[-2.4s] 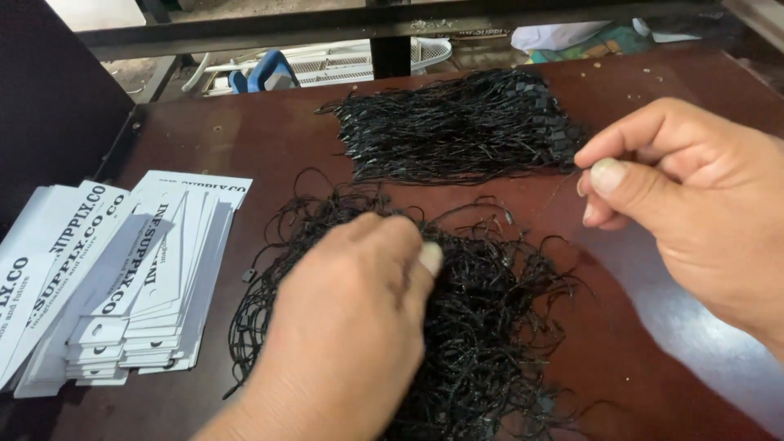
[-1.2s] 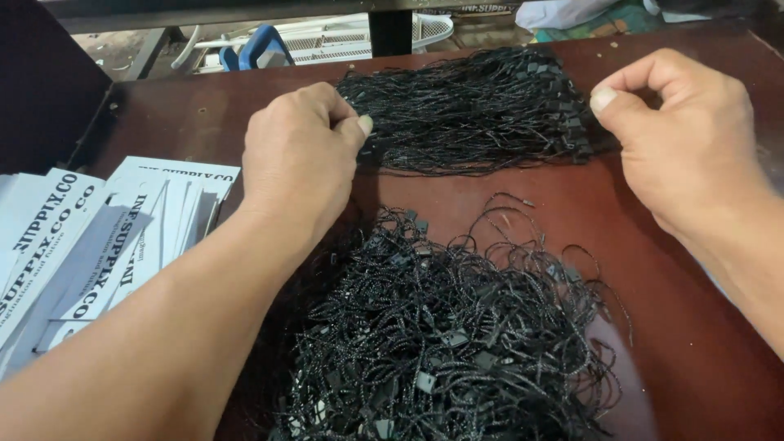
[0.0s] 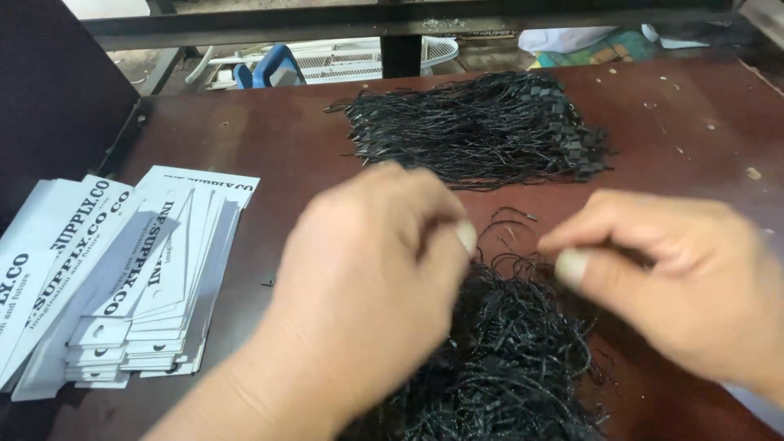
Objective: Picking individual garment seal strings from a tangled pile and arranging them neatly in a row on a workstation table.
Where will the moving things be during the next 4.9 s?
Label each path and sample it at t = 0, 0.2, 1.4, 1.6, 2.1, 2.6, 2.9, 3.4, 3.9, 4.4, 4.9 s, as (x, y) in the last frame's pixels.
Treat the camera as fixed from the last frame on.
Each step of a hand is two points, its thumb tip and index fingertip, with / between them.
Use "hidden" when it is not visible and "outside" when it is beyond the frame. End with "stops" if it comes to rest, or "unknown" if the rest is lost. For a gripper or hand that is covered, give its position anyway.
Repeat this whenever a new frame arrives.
black seal string: hidden hidden (557, 267) (561, 267) (568, 260) (553, 257) (556, 183) (533, 150) (481, 136) (475, 137) hidden
left hand: (447, 222)/(449, 231) (449, 276)/(440, 274) (441, 275)/(436, 275) (442, 276)/(436, 277) (442, 278)/(434, 279) (611, 273)/(601, 280) (489, 209)/(507, 247) (384, 183)/(403, 209) (366, 134)/(367, 149) (368, 143)/(372, 154) (372, 152)/(373, 143)
right hand: (559, 256)/(543, 243) (558, 277)/(563, 293) (602, 257)/(598, 240) (607, 251)/(588, 233) (626, 238)/(639, 234) (602, 201)/(610, 174) (684, 127)/(682, 112) (694, 103)/(696, 93) (593, 123)/(593, 119) (587, 129)/(580, 123) (590, 207)/(575, 191)

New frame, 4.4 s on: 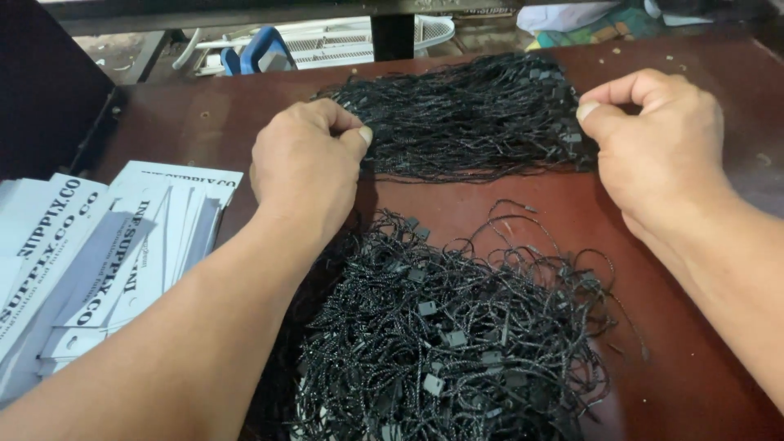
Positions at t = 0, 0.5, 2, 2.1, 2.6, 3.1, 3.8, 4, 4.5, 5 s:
black seal string: hidden hidden hidden hidden hidden hidden hidden hidden (463, 351) (543, 287)
left hand: (359, 133)/(363, 144) (360, 144)/(363, 134) (450, 246)/(444, 254) (450, 248)/(444, 256) (427, 236)/(441, 234) (428, 211)/(453, 206) (417, 241)/(446, 239) (418, 245)/(447, 243) (416, 242)/(441, 238) (487, 253)/(480, 214)
right hand: (591, 114)/(584, 108) (595, 199)/(579, 182) (562, 310)/(536, 275) (541, 325)/(523, 287) (545, 305)/(523, 282) (564, 320)/(539, 277) (514, 348)/(528, 354) (536, 319)/(553, 337) (468, 358)/(497, 358) (578, 251)/(606, 252)

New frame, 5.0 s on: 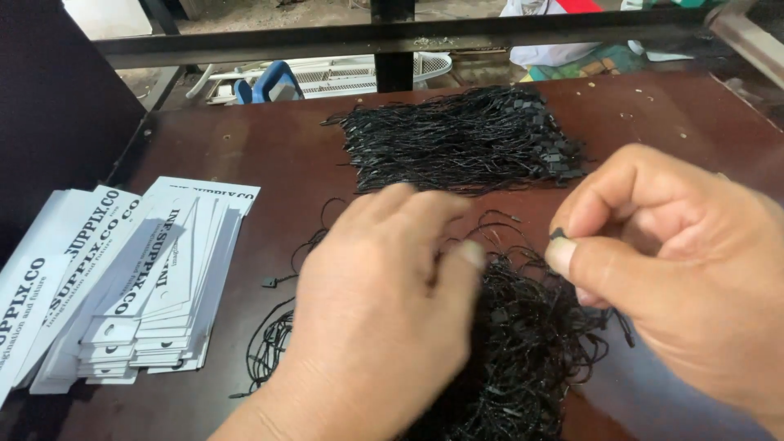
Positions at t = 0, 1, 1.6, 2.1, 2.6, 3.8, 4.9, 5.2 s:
black seal string: (521, 279) (529, 196) (543, 213) (476, 164) (468, 150) hidden hidden hidden
left hand: (469, 244)/(465, 214) (486, 229)/(486, 246) (504, 276)/(487, 300) (353, 161)/(354, 189) (362, 159)/(364, 172) (437, 229)/(445, 239) (433, 232)/(442, 249) (434, 231)/(443, 247)
right hand: (549, 248)/(571, 247) (613, 142)/(620, 146) (621, 144)/(613, 137) (598, 149)/(596, 145) (573, 134)/(574, 137) (547, 286)/(530, 279) (592, 280)/(593, 281) (586, 283)/(582, 273)

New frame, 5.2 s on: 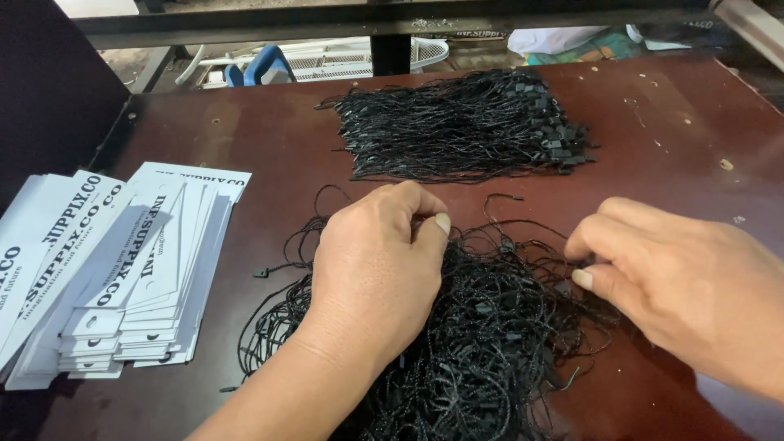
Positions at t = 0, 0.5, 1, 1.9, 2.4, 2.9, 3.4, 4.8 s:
black seal string: hidden (570, 259) (518, 236) (533, 208) (535, 207) (513, 201) (512, 207) (503, 207)
left hand: (433, 217)/(442, 233) (441, 212)/(448, 226) (499, 187)/(508, 194) (475, 203)/(492, 227) (521, 189)/(531, 216) (494, 167)/(502, 197) (484, 162)/(481, 198) (415, 210)/(403, 200)
right hand: (589, 271)/(584, 260) (595, 227)/(592, 232) (560, 221)/(538, 208) (581, 186)/(565, 202) (540, 215)/(518, 212) (528, 220)/(524, 248) (538, 224)/(532, 224) (602, 140)/(603, 134)

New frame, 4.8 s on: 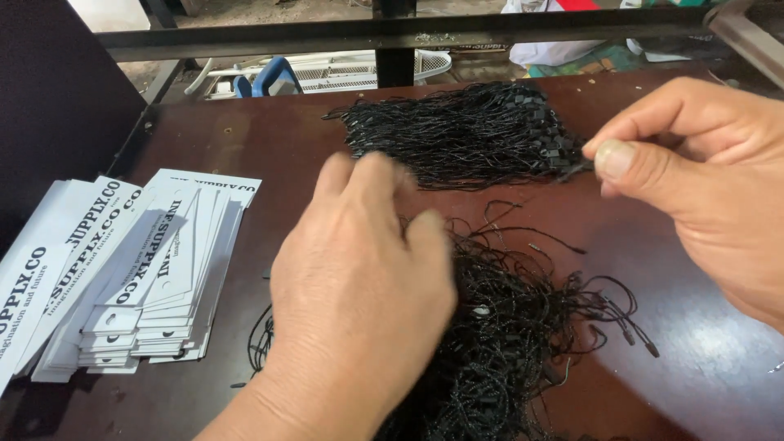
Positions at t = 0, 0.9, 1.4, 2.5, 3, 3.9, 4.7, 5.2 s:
black seal string: (502, 214) (515, 145) (472, 128) hidden hidden hidden hidden hidden
left hand: (419, 216)/(407, 206) (384, 166)/(396, 199) (359, 131)/(369, 138) (364, 145)/(376, 134) (439, 229)/(444, 241) (436, 233)/(444, 246) stops
right hand: (596, 151)/(597, 146) (642, 117)/(647, 121) (580, 117)/(577, 116) (510, 247)/(507, 248) (526, 291)/(526, 296) (547, 315)/(547, 308) (545, 289)/(551, 291) (483, 309)/(493, 319)

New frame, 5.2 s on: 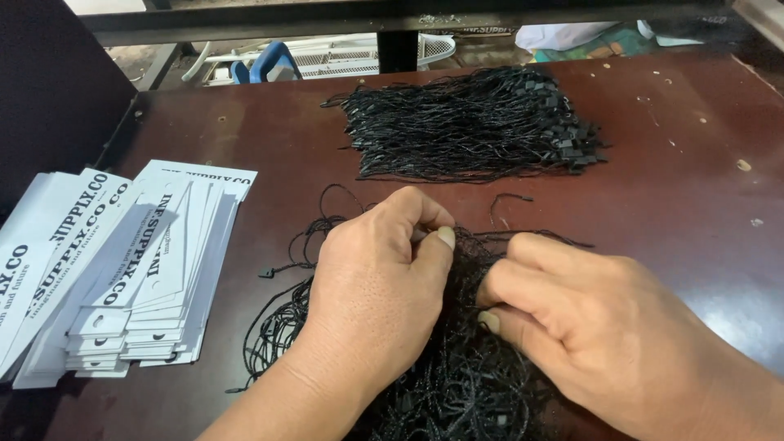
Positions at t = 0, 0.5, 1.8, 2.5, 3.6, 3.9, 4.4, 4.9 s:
black seal string: hidden hidden hidden (587, 299) (594, 229) (598, 195) (570, 202) (573, 132)
left hand: (438, 233)/(447, 241) (436, 234)/(445, 242) (453, 220)/(458, 227) (488, 265)/(482, 268) (646, 247)/(623, 274) (502, 208)/(503, 272) (658, 203)/(641, 220) (468, 141)/(498, 162)
right hand: (489, 313)/(500, 323) (557, 285)/(556, 289) (600, 281)/(606, 289) (627, 293)/(615, 288) (612, 174)/(602, 168) (758, 94)/(729, 101) (634, 137)/(609, 143) (690, 114)/(679, 109)

